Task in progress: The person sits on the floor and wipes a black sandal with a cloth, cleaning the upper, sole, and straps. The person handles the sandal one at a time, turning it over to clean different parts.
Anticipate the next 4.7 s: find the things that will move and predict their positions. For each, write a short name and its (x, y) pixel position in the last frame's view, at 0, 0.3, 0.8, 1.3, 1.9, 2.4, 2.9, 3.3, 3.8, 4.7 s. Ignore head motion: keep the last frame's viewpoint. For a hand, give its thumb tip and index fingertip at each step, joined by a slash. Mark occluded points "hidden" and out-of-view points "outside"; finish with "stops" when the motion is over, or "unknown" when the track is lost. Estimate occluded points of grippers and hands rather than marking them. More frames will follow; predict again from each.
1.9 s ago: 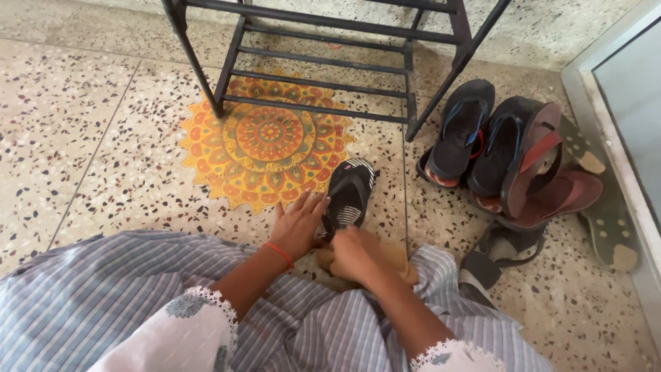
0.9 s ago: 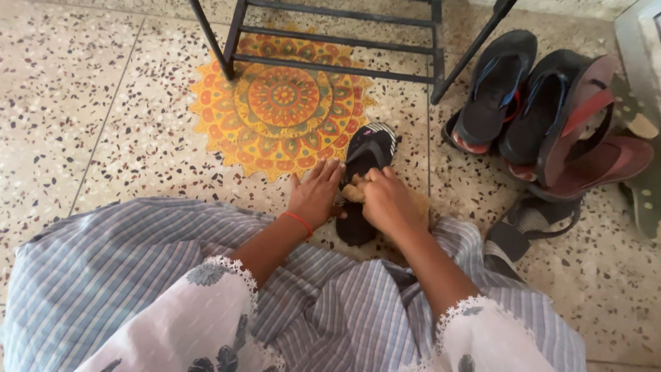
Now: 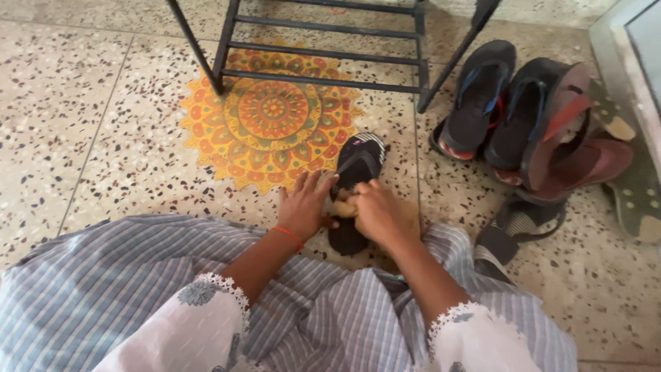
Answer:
black flip-flop sandal with striped footbed: (355, 188) (356, 188) (359, 189) (361, 191) (340, 171) (364, 179) (383, 195) (372, 187) (367, 197) (364, 204)
tan cleaning cloth: (367, 211) (368, 227) (371, 227) (400, 224) (360, 205) (397, 172) (429, 178) (419, 184) (396, 199) (424, 165)
left hand: (333, 227)/(333, 177) (332, 220)/(334, 178) (332, 208)/(334, 182) (342, 216)/(334, 198) (329, 173)/(338, 184) (349, 179)/(357, 196) (358, 201)/(371, 219) (325, 163)/(339, 174) (356, 192)/(357, 191) (359, 196)/(368, 206)
right hand: (364, 213)/(351, 202) (364, 228)/(353, 220) (359, 233)/(348, 223) (388, 212)/(388, 197) (348, 189)/(355, 169) (394, 170)/(400, 151) (463, 155)/(452, 147) (467, 153)/(445, 145) (422, 154)/(416, 153) (428, 157)/(439, 137)

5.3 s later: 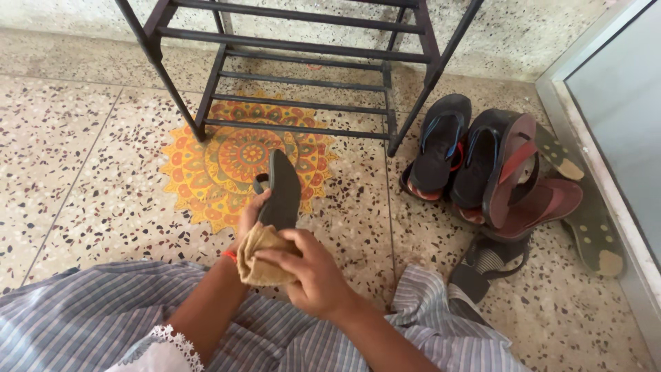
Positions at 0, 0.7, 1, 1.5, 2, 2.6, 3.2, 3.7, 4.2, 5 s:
black flip-flop sandal with striped footbed: (281, 196) (339, 235) (359, 210) (316, 204) (315, 195) (305, 195) (335, 197) (311, 218) (333, 230) (328, 221)
tan cleaning cloth: (264, 255) (392, 216) (413, 188) (342, 188) (353, 222) (330, 192) (306, 196) (363, 219) (294, 238) (309, 227)
left hand: (273, 190)/(293, 201) (328, 245)/(345, 226) (332, 238)/(339, 191) (317, 196)/(320, 179) (291, 181)/(306, 172) (295, 184)/(305, 173) (280, 183)/(291, 172) (269, 205)/(257, 206) (280, 242)/(271, 238) (285, 239)/(275, 207)
right hand: (282, 265)/(262, 250) (407, 188)/(404, 181) (383, 193)/(399, 168) (344, 212)/(344, 170) (357, 220)/(361, 186) (341, 220)/(337, 184) (319, 237)/(308, 195) (367, 228)/(359, 204) (310, 254)/(292, 238) (320, 243)/(306, 217)

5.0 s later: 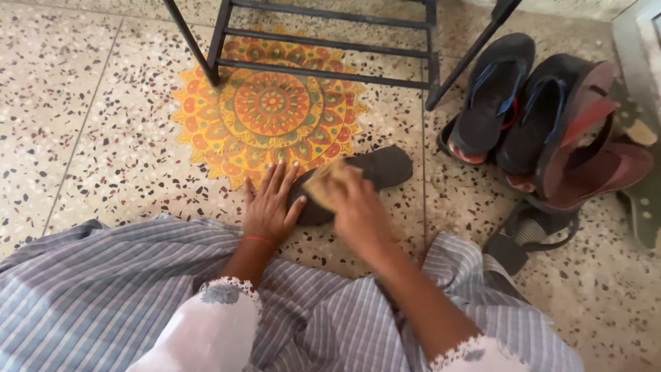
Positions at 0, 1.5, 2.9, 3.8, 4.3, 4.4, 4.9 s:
black flip-flop sandal with striped footbed: (351, 181) (347, 185) (352, 182) (353, 179) (335, 191) (345, 188) (349, 180)
tan cleaning cloth: (333, 186) (402, 168) (340, 185) (320, 209) (370, 173) (351, 178) (328, 197)
right hand: (344, 204)/(329, 176) (401, 185)/(399, 154) (357, 204)/(345, 180) (317, 214)/(317, 194) (353, 195)/(344, 171) (339, 204)/(326, 182) (341, 229)/(313, 200)

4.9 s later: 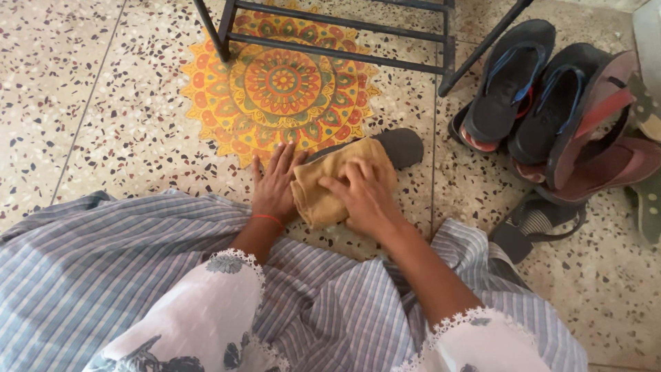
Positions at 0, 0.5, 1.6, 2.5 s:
black flip-flop sandal with striped footbed: (362, 165) (356, 168) (379, 173) (371, 159)
tan cleaning cloth: (339, 182) (402, 151) (362, 176) (411, 200)
left hand: (309, 179)/(304, 151) (315, 179)/(308, 150) (322, 162)/(349, 170) (341, 178)/(342, 146)
right hand: (351, 215)/(324, 184) (409, 170)/(399, 146) (371, 200)/(355, 169) (380, 191)/(368, 179)

